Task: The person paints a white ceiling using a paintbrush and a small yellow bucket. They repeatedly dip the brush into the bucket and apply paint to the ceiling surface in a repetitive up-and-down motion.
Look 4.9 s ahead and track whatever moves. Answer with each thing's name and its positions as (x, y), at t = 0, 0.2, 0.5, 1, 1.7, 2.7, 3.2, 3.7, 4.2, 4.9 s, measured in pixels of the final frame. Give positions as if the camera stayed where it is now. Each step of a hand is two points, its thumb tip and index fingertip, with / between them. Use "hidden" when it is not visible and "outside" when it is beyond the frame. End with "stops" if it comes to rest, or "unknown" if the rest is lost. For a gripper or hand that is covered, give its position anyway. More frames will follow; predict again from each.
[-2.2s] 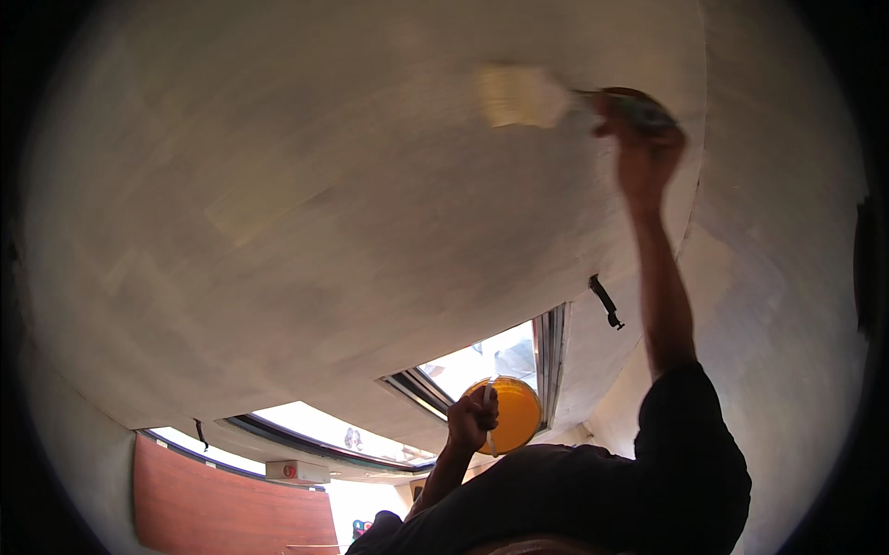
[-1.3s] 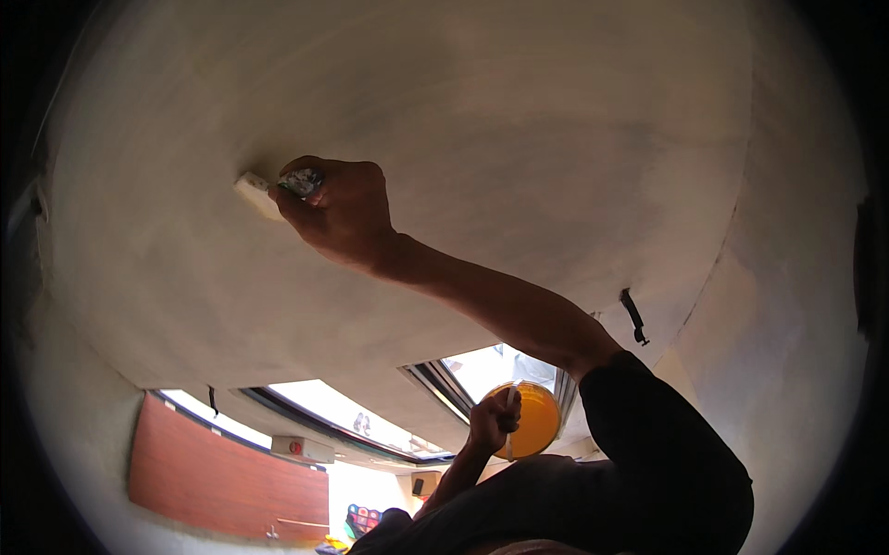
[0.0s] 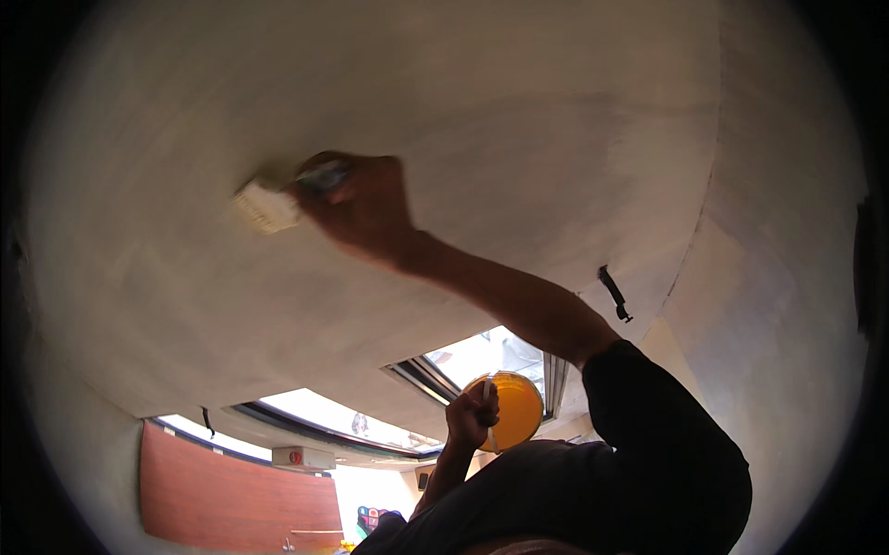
wide paintbrush: (288, 194) (500, 108) (716, 147) (738, 246) (739, 175) (745, 155) hidden (752, 200) (684, 304) (545, 374)
small yellow bucket: (503, 411) (504, 409) (513, 404) (526, 395) (524, 405) (536, 402) (540, 398) (533, 402) (534, 401) (525, 387)
left hand: (481, 399)/(492, 390) (475, 391)/(495, 386) (477, 384)/(500, 379) (489, 381)/(510, 372) (487, 386)/(510, 376) (500, 383)/(522, 377) (503, 381)/(524, 378) (511, 381)/(522, 383) (493, 376)/(517, 371) (494, 362)/(523, 371)
right hand: (300, 188)/(308, 182) (536, 104)/(539, 99) (755, 170)/(748, 167) (757, 262)/(758, 258) (747, 187)/(751, 185) (756, 165)/(758, 163) unknown

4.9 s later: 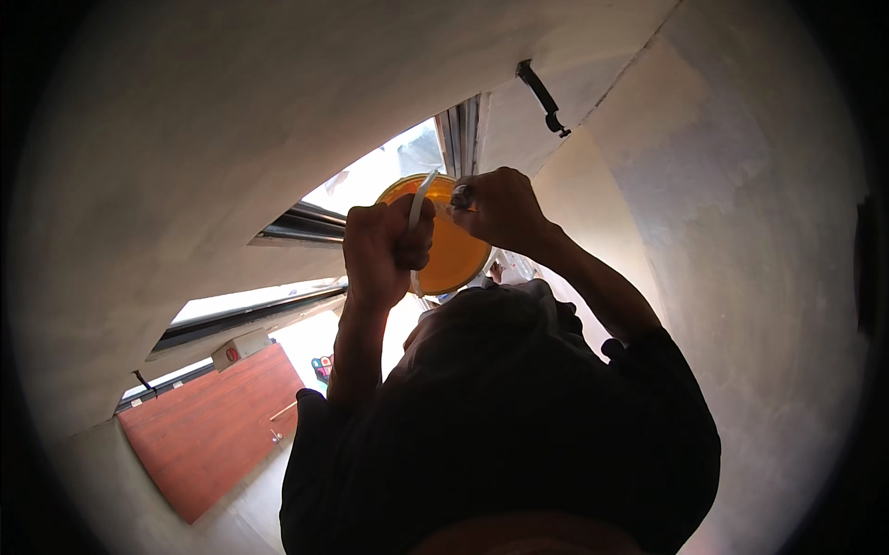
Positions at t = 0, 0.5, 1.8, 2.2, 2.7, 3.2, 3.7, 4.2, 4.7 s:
wide paintbrush: (457, 203) (453, 213) (455, 197) (447, 221) (450, 205) (444, 215) (430, 201) (431, 240) (440, 215)
left hand: (383, 204)/(428, 210) (393, 211)/(436, 215) (415, 198)/(428, 200) (428, 200)/(432, 203) (416, 210)/(419, 216) (402, 199)/(419, 203) (411, 235)/(408, 225) (394, 201)/(408, 209) (400, 204)/(412, 207)
right hand: (456, 206)/(469, 204) (459, 222)/(470, 213) (455, 210)/(460, 199) (449, 223)/(459, 212) (457, 220)/(457, 203) (451, 222)/(453, 212) (440, 219)/(441, 205) (432, 238)/(440, 223) (445, 221)/(449, 207)

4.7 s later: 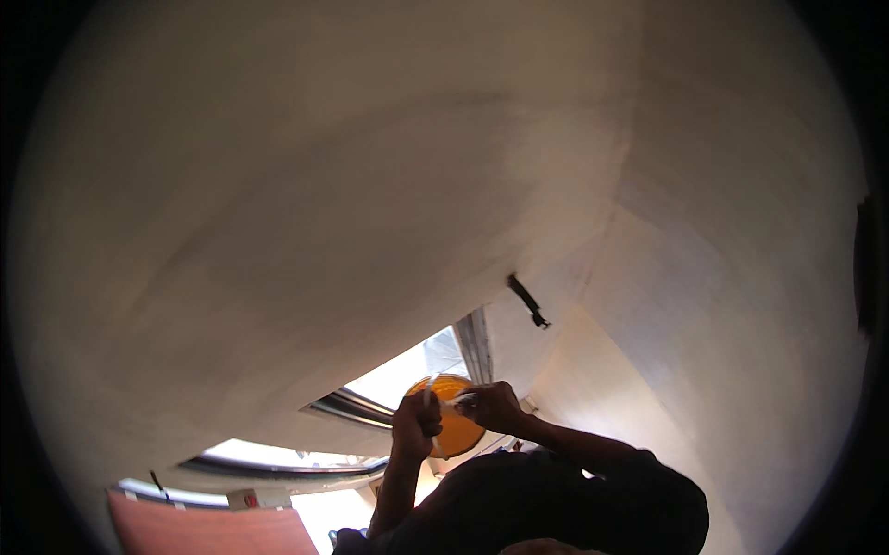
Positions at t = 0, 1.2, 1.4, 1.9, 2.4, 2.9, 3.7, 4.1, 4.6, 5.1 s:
wide paintbrush: (456, 404) (234, 331) (171, 324) (483, 159) (189, 320) (473, 157) (172, 327) (384, 184) (574, 142) (178, 312)
small yellow bucket: (446, 415) (412, 440) (410, 445) (411, 440) (422, 441) (426, 438) (427, 441) (426, 438) (431, 435) (421, 437)
left hand: (423, 396)/(432, 398) (398, 426)/(402, 425) (393, 432)/(398, 428) (397, 430)/(402, 427) (405, 425)/(408, 423) (406, 427)/(411, 424) (407, 429)/(413, 425) (402, 424)/(413, 421) (416, 422)/(422, 420) (402, 423)/(409, 421)
right hand: (459, 409)/(462, 397) (279, 333)/(277, 299) (189, 328)/(189, 309) (539, 169)/(535, 159) (213, 327)/(212, 302) (528, 164)/(525, 157) (179, 330)/(179, 311) (422, 188)/(429, 174) (621, 167)/(617, 155) (190, 322)/(191, 301)

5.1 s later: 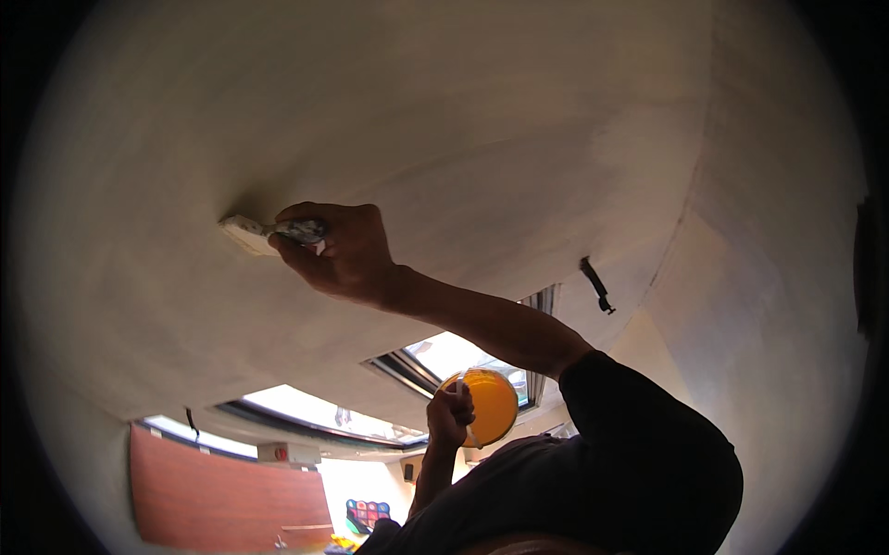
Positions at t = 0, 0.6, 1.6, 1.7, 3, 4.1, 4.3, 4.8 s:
wide paintbrush: (269, 233) (718, 125) (502, 375) (503, 375) (507, 395) (503, 406) (505, 401) (508, 378)
small yellow bucket: (476, 407) (479, 403) (480, 395) (481, 394) (495, 386) stops
left hand: (460, 390)/(467, 389) (446, 384)/(456, 382) (459, 380)/(476, 376) (460, 379)/(477, 376) (474, 372)/(488, 368) (473, 370)/(490, 371) (470, 370)/(488, 370) (466, 372)/(481, 376)
right hand: (280, 244)/(285, 224) (742, 142)/(741, 139) (500, 381)/(511, 376) (501, 381)/(512, 377) (510, 391)/(516, 390) (509, 404)/(511, 402) (513, 399)/(516, 392) (513, 393)/(517, 379)

